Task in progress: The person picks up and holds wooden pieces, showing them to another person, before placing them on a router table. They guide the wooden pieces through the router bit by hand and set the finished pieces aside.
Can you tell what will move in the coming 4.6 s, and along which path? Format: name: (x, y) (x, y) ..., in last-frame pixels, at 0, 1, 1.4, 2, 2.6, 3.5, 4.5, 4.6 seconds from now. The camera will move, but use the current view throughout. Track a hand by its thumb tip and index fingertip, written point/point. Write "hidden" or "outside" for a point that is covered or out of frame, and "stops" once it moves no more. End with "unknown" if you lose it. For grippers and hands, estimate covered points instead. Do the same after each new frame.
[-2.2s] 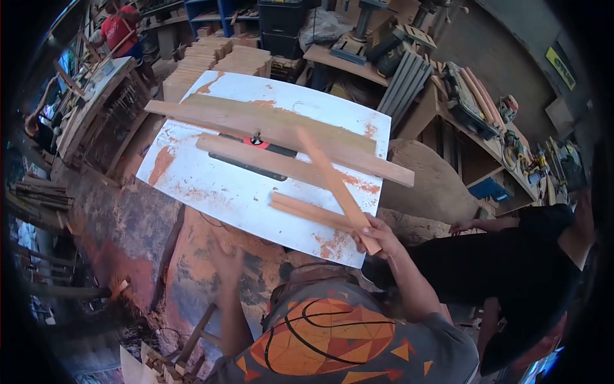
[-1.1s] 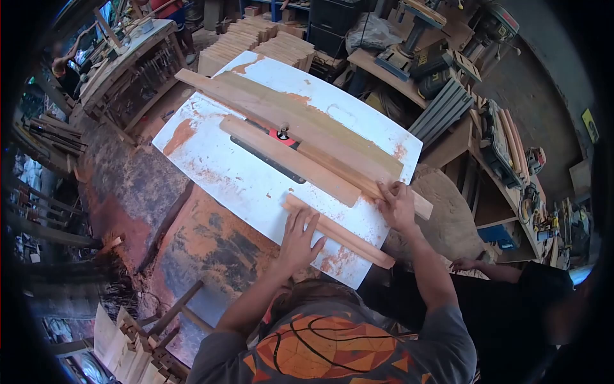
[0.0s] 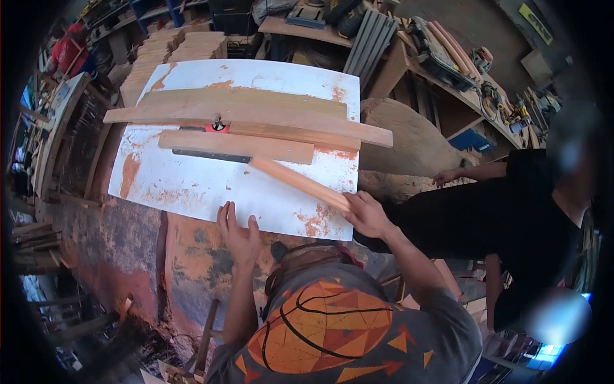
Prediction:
grooved wooden push stick: (307, 184) (389, 195) (408, 211) (388, 189) (398, 185) (366, 177) (370, 91) (351, 83)
left hand: (251, 220)/(232, 204) (326, 204)/(305, 177) (293, 206)/(271, 175) (298, 214)/(277, 183) (385, 215)/(367, 189) (226, 260)/(205, 255) (333, 151)/(295, 135) (332, 148)/(294, 135)
right hand: (345, 216)/(344, 195) (390, 245)/(393, 232) (405, 256)/(406, 244) (398, 234)/(399, 221) (406, 227)/(407, 214) (378, 226)/(380, 212) (371, 155)/(385, 129) (367, 147)/(375, 122)

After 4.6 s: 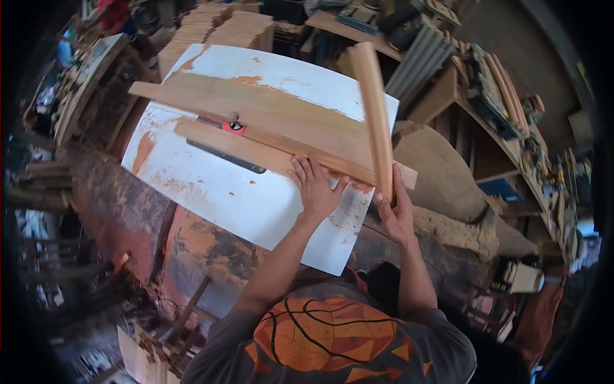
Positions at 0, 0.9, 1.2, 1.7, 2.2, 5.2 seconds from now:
grooved wooden push stick: (377, 123) (426, 193) (436, 194) (424, 203) (439, 196) (405, 191)
right hand: (380, 195)/(398, 167) (471, 222)/(464, 202) (483, 219)/(473, 203) (480, 209)/(470, 197) (492, 205)/(481, 192) (464, 218)/(451, 192)

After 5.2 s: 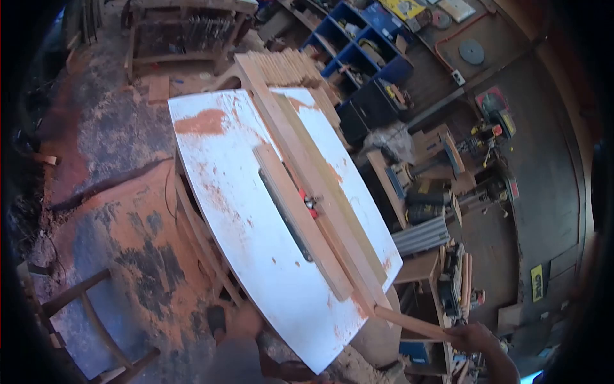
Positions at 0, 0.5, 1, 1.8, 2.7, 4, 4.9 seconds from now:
grooved wooden push stick: (416, 325) (415, 327) (417, 329) (430, 343) (432, 339) (428, 341) (423, 339)
right hand: (452, 345)/(447, 331) (451, 348)/(446, 334) (451, 346)/(447, 336) (446, 356)/(446, 351) (445, 353)/(445, 347) (443, 357)/(443, 348) (439, 357)/(438, 349)

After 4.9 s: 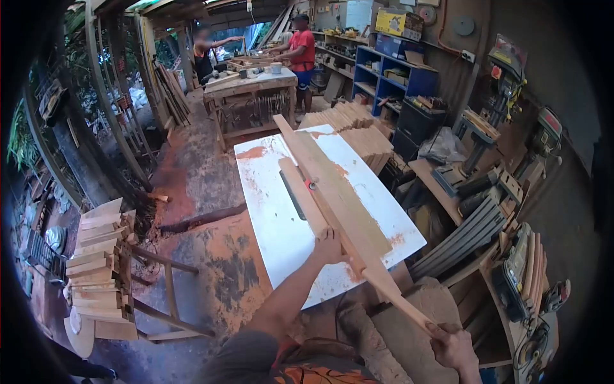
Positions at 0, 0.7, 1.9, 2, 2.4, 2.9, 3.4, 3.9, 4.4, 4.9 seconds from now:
grooved wooden push stick: (400, 302) (399, 301) (394, 291) (394, 290) (392, 285) (392, 284) (392, 282) (392, 280) (390, 277) (386, 273)
left hand: (352, 264)/(335, 232) (352, 260)/(334, 228) (348, 256)/(332, 221) (348, 255)/(331, 220) (347, 253)/(331, 216) (345, 253)/(328, 214) unknown
right hand: (434, 346)/(429, 329) (433, 341)/(430, 325) (427, 331)/(424, 314) (427, 330)/(423, 313) (426, 325)/(422, 309) (424, 325)/(421, 307) (427, 321)/(423, 302) (426, 320)/(422, 302) (423, 317)/(419, 299) (419, 313)/(416, 295)

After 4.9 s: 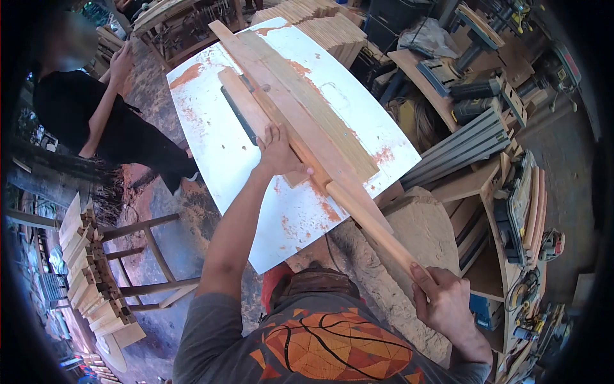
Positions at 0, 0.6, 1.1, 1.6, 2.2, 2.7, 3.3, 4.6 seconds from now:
wooden strip workpiece: hidden (283, 126) (279, 121) (277, 118) (276, 116) hidden hidden (265, 104)
grooved wooden push stick: (374, 230) (371, 226) (366, 220) (361, 216) (356, 210) (351, 204) (346, 195) (332, 175)
right hand: (418, 291)/(415, 268) (416, 287)/(412, 262) (412, 281)/(409, 257) (408, 276)/(405, 252) (402, 271)/(399, 248) (398, 265)/(396, 239) (392, 256)/(389, 231) (378, 238)/(375, 208)

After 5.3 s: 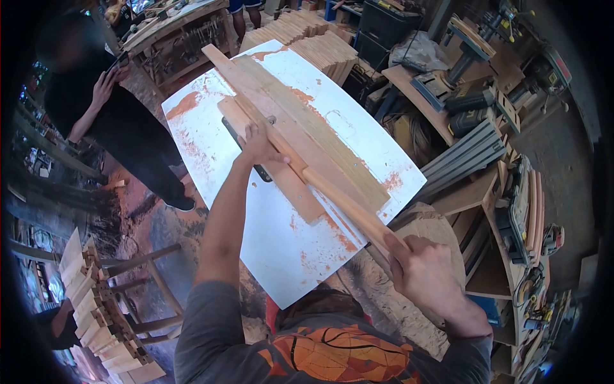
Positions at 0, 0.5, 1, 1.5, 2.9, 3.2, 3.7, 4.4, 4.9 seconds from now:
wooden strip workpiece: (268, 132) (265, 127) (258, 120) (252, 114) (243, 103) (238, 98) (231, 89) (223, 79) (207, 69)
grooved wooden push stick: (350, 207) (339, 195) (328, 183) (318, 170) (295, 145) (290, 141) (284, 133) (252, 105) (216, 93)
right hand: (399, 263)/(394, 237) (390, 250)/(384, 225) (377, 236)/(371, 212) (365, 221)/(360, 198) (339, 197)/(330, 172) (335, 192)/(325, 166) (318, 177)/(315, 156) (277, 140)/(276, 122) (240, 123)/(236, 107)

